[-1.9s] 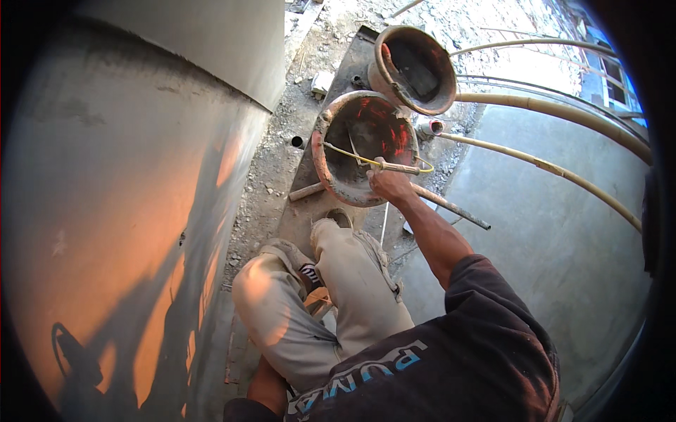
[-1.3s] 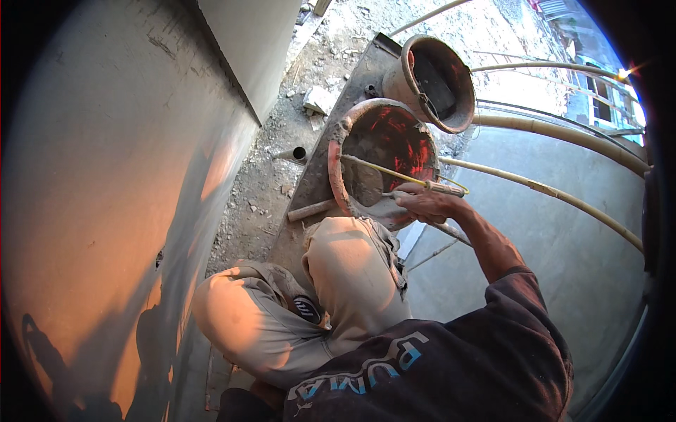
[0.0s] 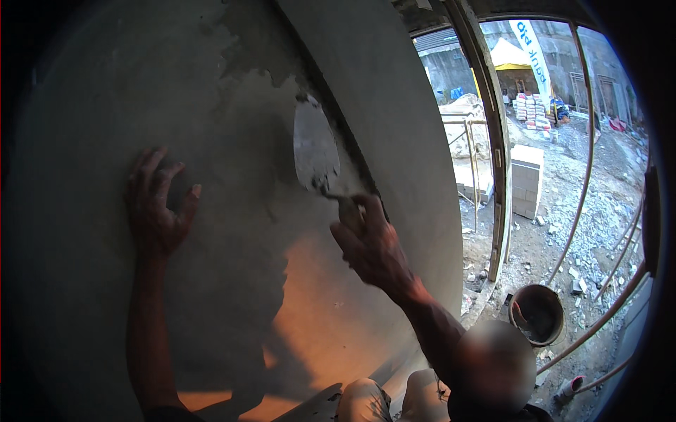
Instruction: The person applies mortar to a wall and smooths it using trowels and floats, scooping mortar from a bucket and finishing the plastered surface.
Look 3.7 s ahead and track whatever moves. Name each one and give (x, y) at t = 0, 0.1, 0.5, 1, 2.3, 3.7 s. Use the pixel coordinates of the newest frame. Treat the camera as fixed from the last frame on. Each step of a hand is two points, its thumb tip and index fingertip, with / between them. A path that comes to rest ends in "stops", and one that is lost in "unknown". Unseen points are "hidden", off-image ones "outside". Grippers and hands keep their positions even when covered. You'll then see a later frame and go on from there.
pointed trowel with wooden handle: (318, 158) (307, 139) (304, 121) (309, 132) (285, 87) (275, 91)
right hand: (337, 233)/(347, 211) (320, 210)/(330, 187) (322, 196)/(331, 198) (329, 201)/(335, 195) (310, 140)/(320, 122) (289, 149)/(297, 149)

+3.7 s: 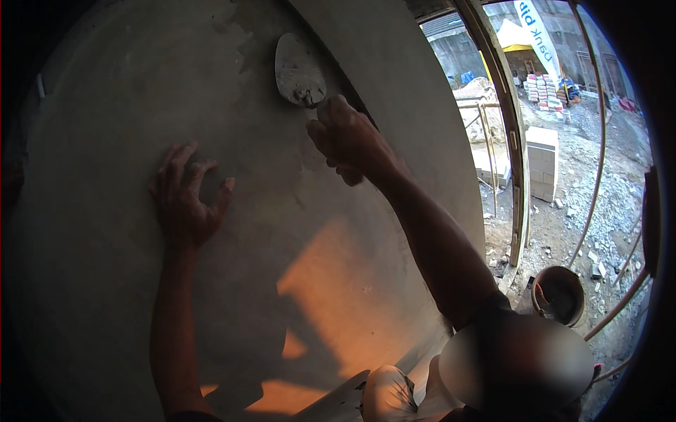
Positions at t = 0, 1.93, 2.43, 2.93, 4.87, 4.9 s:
pointed trowel with wooden handle: (302, 78) (511, 374) (504, 375) (511, 355) (322, 142) (318, 146)
right hand: (320, 134)/(327, 134) (523, 379)/(525, 380) (522, 388)/(523, 388) (528, 392)/(526, 382) (353, 208)/(359, 194) (350, 212)/(355, 199)

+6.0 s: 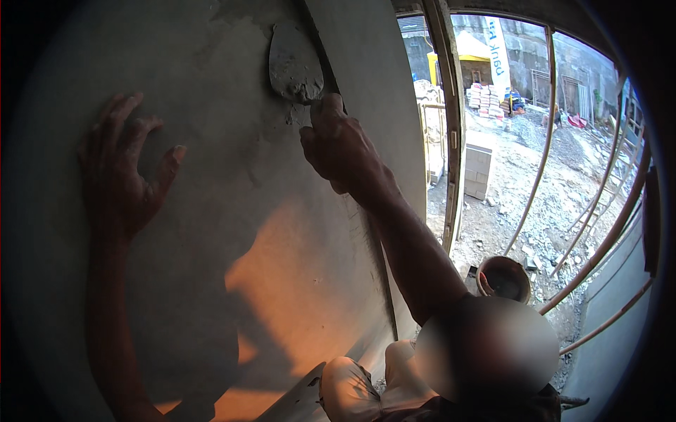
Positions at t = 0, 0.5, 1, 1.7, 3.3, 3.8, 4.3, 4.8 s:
pointed trowel with wooden handle: (298, 72) (336, 163) (326, 194) (321, 114) (315, 139) (414, 301) (480, 352) (481, 347)
right hand: (316, 133)/(329, 120) (349, 226)/(352, 223) (338, 254)/(351, 237) (341, 178)/(349, 159) (334, 198)/(346, 181) (426, 346)/(434, 326) (491, 373)/(495, 369) (511, 289)/(513, 283)

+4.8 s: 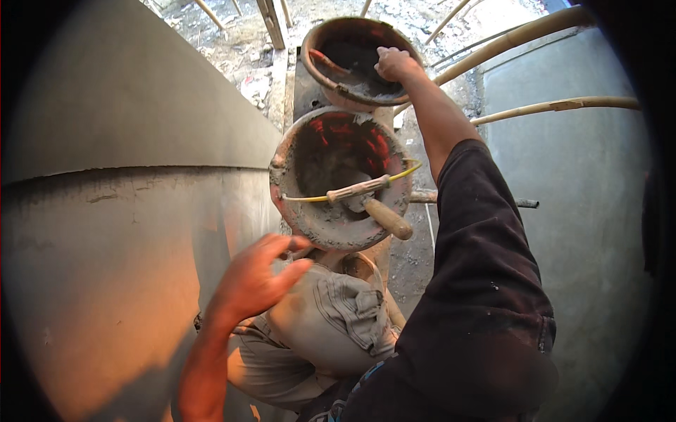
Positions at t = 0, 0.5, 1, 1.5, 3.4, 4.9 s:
pointed trowel with wooden handle: (362, 200) (357, 192) (335, 187) (323, 172) (351, 269) (333, 210)
black rectangular plastering float: (370, 71) (366, 62) (505, 111) (497, 237) (418, 292) hidden
left hand: (304, 269)/(303, 243) (394, 245)/(410, 219) (317, 222)/(310, 207) (327, 210)/(317, 201) (313, 334)/(303, 301) unknown
right hand: (380, 63)/(381, 55) (363, 68)/(369, 57) (517, 154)/(492, 113) (503, 242)/(498, 224) (421, 259)/(404, 247) unknown

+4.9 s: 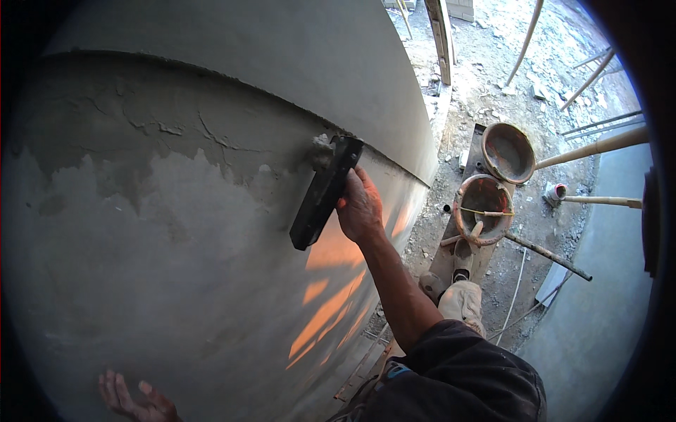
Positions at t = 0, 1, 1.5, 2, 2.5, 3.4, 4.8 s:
black rectangular plastering float: (326, 192) (309, 186) (289, 182) (125, 230) (320, 192) (169, 137) (50, 267)
left hand: (136, 383)/(116, 373) (146, 359)/(122, 356) (132, 341)/(120, 350) (152, 360)/(129, 354) (150, 362)/(126, 355) (165, 353)/(144, 348) (168, 349)/(148, 344)
right hand: (348, 167)/(335, 162) (315, 168)/(325, 154) (293, 162)/(309, 148) (162, 259)/(160, 198) (333, 167)/(331, 154) (200, 159)/(185, 109) (43, 252)/(58, 185)

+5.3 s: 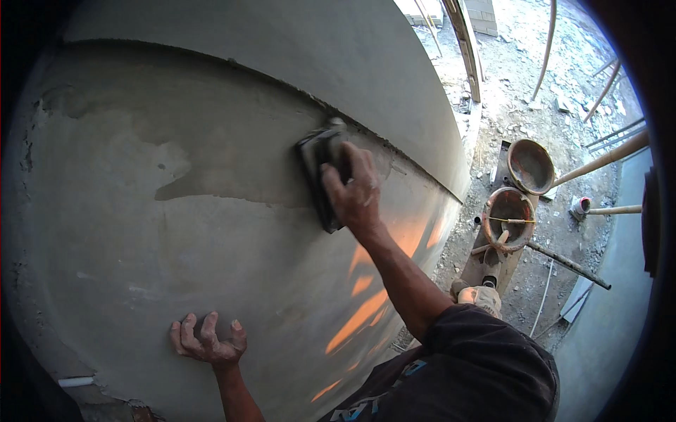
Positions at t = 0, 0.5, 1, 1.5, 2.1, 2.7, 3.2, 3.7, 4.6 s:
black rectangular plastering float: (323, 177) (354, 181) (219, 149) (53, 160) (51, 132) (86, 146) (86, 239) (310, 182) (107, 209)
left hand: (231, 321)/(210, 316) (230, 322)/(210, 317) (241, 322)/(220, 319) (243, 316)/(223, 313) (245, 314)/(225, 313) (245, 315)/(225, 313) (242, 314)/(224, 313) (236, 318)/(219, 316) (235, 321)/(216, 318)
right hand: (326, 171)/(340, 146) (362, 161)/(368, 152) (223, 114)/(255, 94) (36, 126)/(69, 87) (68, 147)/(55, 98) (72, 109)/(108, 67) (67, 223)/(76, 164) (308, 167)/(325, 139) (115, 196)/(127, 141)

